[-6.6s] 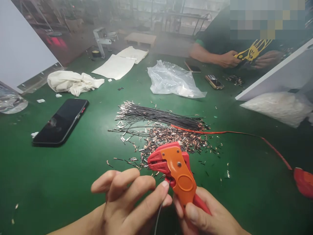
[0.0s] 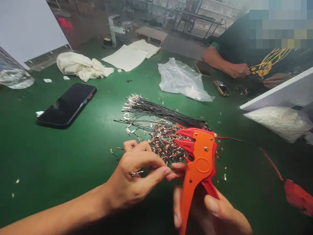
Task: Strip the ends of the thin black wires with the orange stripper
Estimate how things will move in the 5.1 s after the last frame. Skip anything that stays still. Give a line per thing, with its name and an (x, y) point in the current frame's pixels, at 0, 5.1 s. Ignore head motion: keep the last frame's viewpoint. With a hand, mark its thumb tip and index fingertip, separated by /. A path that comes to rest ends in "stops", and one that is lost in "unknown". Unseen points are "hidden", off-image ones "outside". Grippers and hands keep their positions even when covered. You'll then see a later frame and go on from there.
orange and red wire stripper: (202, 166) (236, 160)
thin black wire: (149, 170) (181, 178)
left hand: (166, 167)/(167, 178) (168, 176)/(175, 178)
right hand: (207, 199)/(181, 168) (200, 176)/(196, 172)

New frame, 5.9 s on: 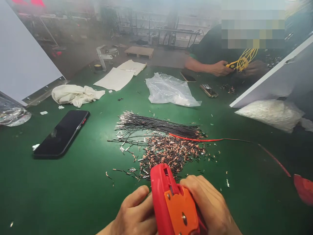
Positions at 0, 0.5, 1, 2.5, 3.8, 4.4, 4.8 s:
orange and red wire stripper: (175, 206) (168, 200) (169, 194) (202, 157) (179, 180) (180, 185) (179, 186)
thin black wire: hidden hidden hidden (161, 176) (153, 176) (162, 186) (162, 190)
right hand: (180, 215)/(179, 196) (173, 215)/(174, 189) (176, 203)/(173, 186) (186, 181)/(183, 167) outside/(164, 205) outside/(175, 229) outside/(179, 234)

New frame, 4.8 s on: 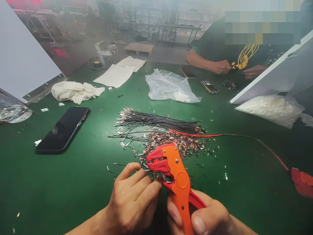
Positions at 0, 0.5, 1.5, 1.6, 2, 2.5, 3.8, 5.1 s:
orange and red wire stripper: (178, 178) (178, 175) (182, 165) (183, 163) (187, 166) (193, 162) (196, 169) hidden
thin black wire: (161, 181) (162, 178) (160, 170) (158, 169) (163, 178) (159, 171) (146, 157) (137, 149)
left hand: (151, 184)/(162, 188) (153, 183)/(161, 188) (154, 174)/(161, 176) (152, 173)/(159, 175) (159, 180)/(162, 181) (151, 174)/(159, 174) (151, 156)/(151, 162) (133, 145)/(141, 147)
right hand: (197, 227)/(177, 222) (187, 200)/(180, 214) (188, 171)/(180, 191) (189, 175)/(176, 188) (192, 189)/(172, 178) (198, 185)/(176, 174) (210, 211)/(175, 180) unknown

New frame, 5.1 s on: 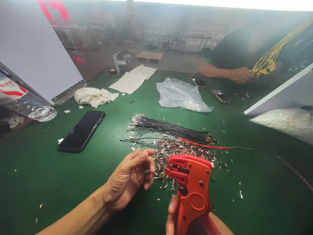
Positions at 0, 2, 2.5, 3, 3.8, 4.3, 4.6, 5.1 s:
orange and red wire stripper: hidden hidden hidden (212, 184) (217, 186) (223, 168) (226, 167) (212, 170)
thin black wire: (151, 155) (156, 163) (162, 168) (158, 164) (184, 203) (174, 187) (168, 174) (164, 166)
left hand: (147, 151)/(154, 153) (156, 155)/(157, 172) (159, 170)/(163, 165) (152, 165)/(157, 165) (176, 211)/(180, 206) (164, 185)/(169, 185) (159, 175)/(166, 173) (156, 172)/(163, 165)

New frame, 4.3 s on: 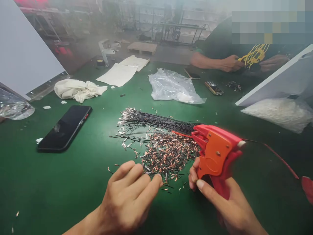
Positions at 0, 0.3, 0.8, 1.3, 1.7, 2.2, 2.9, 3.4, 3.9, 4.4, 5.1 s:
orange and red wire stripper: (215, 160) (218, 158) (204, 162) (202, 166) (190, 174) (184, 182) (182, 180) (192, 168) (188, 176) (191, 164) (184, 172)
thin black wire: (165, 183) (159, 170) (155, 162) (153, 165) (151, 162) (153, 164) (153, 167) (146, 159) (165, 175) (170, 192) (158, 178)
left hand: (155, 182)/(160, 181) (150, 171)/(157, 168) (146, 169)/(154, 160) (146, 171)/(153, 169) (146, 167)/(150, 165) (149, 167)/(153, 170) (154, 172)/(157, 176) (140, 165)/(143, 164) (155, 178)/(160, 181) (178, 229)/(189, 223) (153, 180)/(157, 184)
right hand: (197, 176)/(193, 169) (201, 178)/(192, 163) (188, 182)/(180, 171) (189, 195)/(181, 176) (201, 228)/(182, 201) outside/(177, 220) (191, 210)/(182, 219) (206, 201)/(188, 199) outside/(178, 200) (202, 222)/(178, 173) outside/(170, 187)

